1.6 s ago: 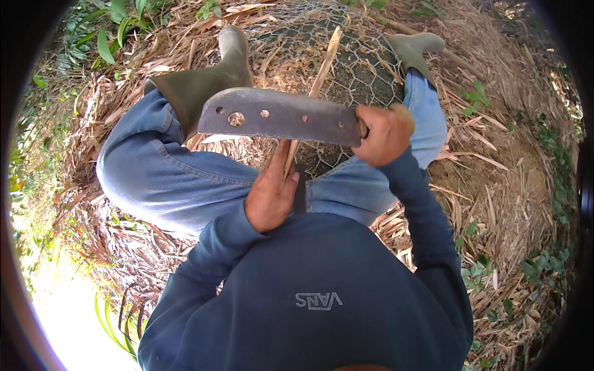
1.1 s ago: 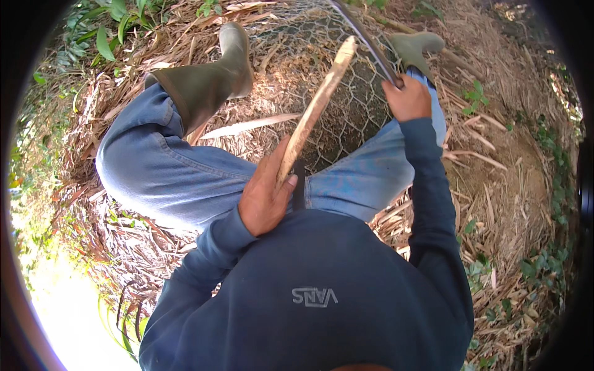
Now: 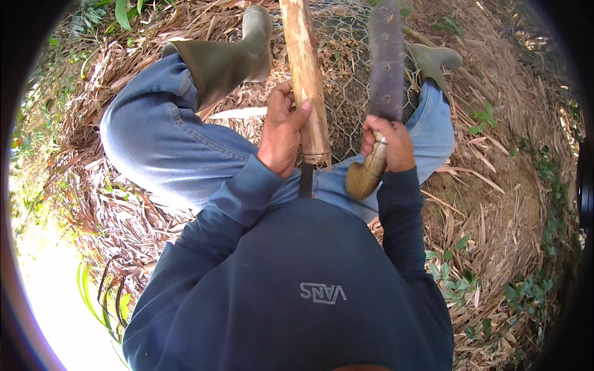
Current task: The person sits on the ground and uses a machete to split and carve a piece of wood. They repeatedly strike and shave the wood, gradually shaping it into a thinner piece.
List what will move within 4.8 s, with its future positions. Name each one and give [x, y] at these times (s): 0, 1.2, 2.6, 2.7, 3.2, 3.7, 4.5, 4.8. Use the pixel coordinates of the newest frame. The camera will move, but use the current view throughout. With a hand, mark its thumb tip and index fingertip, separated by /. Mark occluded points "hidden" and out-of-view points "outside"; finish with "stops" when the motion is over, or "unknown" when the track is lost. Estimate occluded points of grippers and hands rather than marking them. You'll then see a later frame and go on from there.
machete with perforated blade: [386, 83] [372, 132] outside outside [226, 23] [236, 16] [259, 0] [431, 20]
split bamboo piece: [305, 74] [317, 120] hidden hidden outside [204, 43] [223, 51] [172, 30]
left hand: [309, 102]/[302, 85] [316, 141]/[311, 126] outside outside [182, 72]/[201, 71] [191, 97]/[214, 93] [202, 126]/[213, 126] [161, 91]/[175, 86]
right hand: [373, 117]/[367, 129] [371, 146]/[362, 149] outside outside [308, 27]/[326, 11] [328, 26]/[340, 6] [348, 41]/[358, 25] [405, 70]/[409, 77]

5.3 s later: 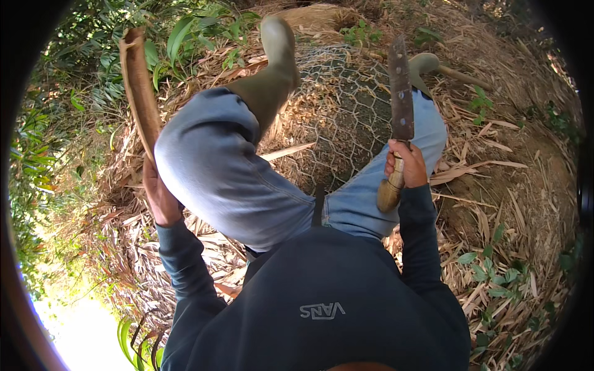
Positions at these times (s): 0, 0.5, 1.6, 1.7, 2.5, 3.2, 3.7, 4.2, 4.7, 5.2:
machete with perforated blade: [402, 116] [432, 157] [390, 91] [388, 91] [306, 124] [312, 143] [323, 133] [324, 127] [327, 132] [343, 108]
split bamboo piece: [145, 111] [125, 101] [287, 80] [294, 84] [295, 105] [296, 132] [293, 138] stops
left hand: [160, 157]/[164, 142] [133, 118]/[143, 103] [296, 78]/[295, 73] [298, 80]/[297, 75] [279, 115]/[273, 111] [285, 150]/[281, 147] [281, 152]/[276, 149] stops
right hand: [392, 138]/[392, 147] [411, 178]/[409, 185] [376, 133]/[375, 140] [376, 134]/[375, 141] [333, 144]/[342, 138] [347, 156]/[354, 151] [354, 148]/[362, 145] [355, 144]/[362, 142] [362, 145]/[370, 143] [366, 130]/[375, 128]

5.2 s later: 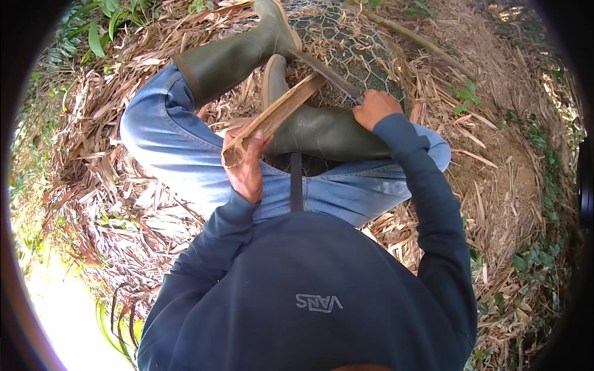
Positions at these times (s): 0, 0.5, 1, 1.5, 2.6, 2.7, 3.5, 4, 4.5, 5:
machete with perforated blade: [336, 80] [303, 132] [294, 149] [291, 130] [314, 79] [302, 99] [339, 61] [315, 90] [366, 44] [368, 114]
split bamboo piece: [277, 113] [281, 125] [299, 131] [294, 97] [291, 106] [292, 105] [293, 114] [299, 114] [290, 107] [360, 89]
left hand: [257, 133]/[250, 125] [223, 144]/[256, 130] [287, 164]/[294, 160] [282, 150]/[289, 155] [279, 163]/[285, 163] [280, 164]/[285, 165] [274, 178]/[278, 180] [274, 177]/[280, 176] [260, 176]/[264, 177] [320, 142]/[323, 131]
right hand: [359, 110]/[368, 109] [335, 159]/[346, 154] [330, 173]/[337, 160] [344, 153]/[347, 138] [352, 122]/[359, 112] [353, 129]/[359, 117] [367, 96]/[376, 88] [368, 103]/[375, 93] [377, 81]/[385, 77] [361, 91]/[347, 101]

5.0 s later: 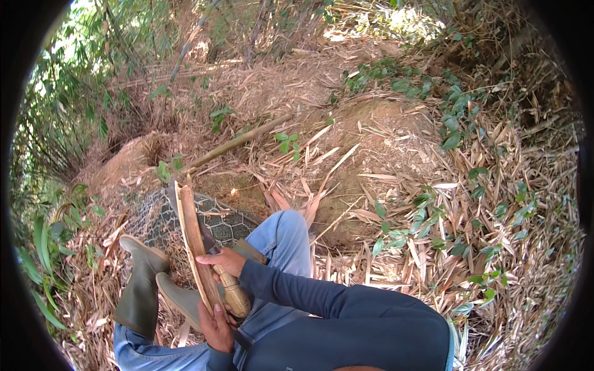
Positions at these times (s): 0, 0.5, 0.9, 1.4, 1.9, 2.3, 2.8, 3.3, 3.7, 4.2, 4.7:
machete with perforated blade: [218, 262] [239, 225] [244, 215] [238, 219] [170, 203] [178, 232] [188, 322] [195, 294] [200, 279] [204, 290] [192, 295]
split bamboo piece: [199, 255] [233, 232] [239, 219] [234, 217] [148, 211] [155, 293] [173, 316] [179, 322] [176, 321] [171, 320] [165, 313]
left hand: [213, 304]/[211, 296] [162, 279]/[157, 270] [233, 256]/[259, 232] [229, 231]/[224, 216] [153, 222]/[145, 208] [147, 288]/[139, 282] [163, 330]/[159, 326] [174, 335]/[166, 331] [170, 334]/[161, 328] [158, 330]/[153, 328] [158, 324]/[148, 322]
right hand: [197, 258]/[203, 267] [232, 223]/[232, 227] [236, 211]/[234, 217] [238, 214]/[240, 222] [167, 234]/[173, 222] [195, 259]/[209, 254] [220, 326]/[229, 316] [228, 305]/[234, 298] [228, 292]/[236, 286] [236, 298]/[245, 290] [226, 308]/[230, 301]

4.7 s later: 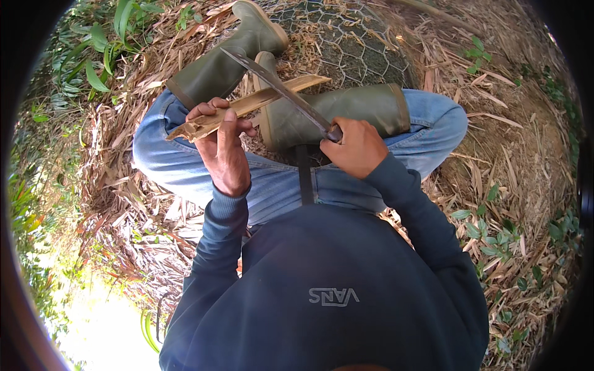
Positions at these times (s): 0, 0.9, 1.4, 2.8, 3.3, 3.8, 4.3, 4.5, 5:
machete with perforated blade: [297, 102] [300, 95] [297, 102] [278, 110] [307, 101] [316, 88] [317, 94] [335, 94] [290, 108]
split bamboo piece: [247, 105] [242, 98] [238, 94] [239, 93] [243, 95] [242, 90] [240, 86] [239, 89] [239, 98]
left hand: [225, 115]/[211, 105] [213, 102]/[206, 100] [205, 93]/[209, 96] [206, 103]/[210, 101] [204, 101]/[206, 99] [200, 98]/[203, 95] [197, 95]/[201, 90] [196, 96]/[200, 92] [203, 111]/[209, 102]
right hand: [327, 146]/[336, 141] [329, 141]/[339, 138] [331, 137]/[343, 134] [319, 149]/[330, 141] [330, 137]/[342, 134] [337, 132]/[348, 129] [341, 134]/[355, 134] [340, 128]/[354, 128] [327, 144]/[339, 138]

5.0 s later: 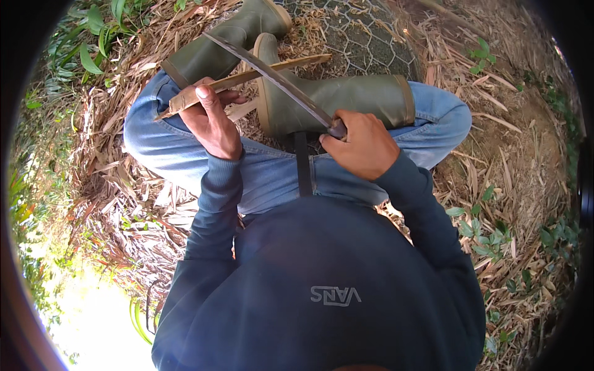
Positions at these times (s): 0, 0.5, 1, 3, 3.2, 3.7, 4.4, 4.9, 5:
machete with perforated blade: [292, 93] [314, 87] [326, 74] [318, 80] [303, 94] [314, 80] [308, 102] [317, 90] [306, 91]
left hand: [200, 90]/[206, 81] [201, 85]/[208, 78] [200, 78]/[202, 76] [198, 86]/[205, 77] [198, 87]/[203, 79] [197, 80]/[206, 71] [214, 74]/[198, 74] [220, 82]/[206, 79] [218, 79]/[205, 76]
right hand: [329, 133]/[342, 127] [338, 126]/[353, 123] [339, 119]/[353, 119] [339, 127]/[349, 122] [336, 137]/[349, 132] [340, 121]/[357, 122] [337, 143]/[350, 141] [340, 135]/[357, 135] [336, 139]/[354, 138]

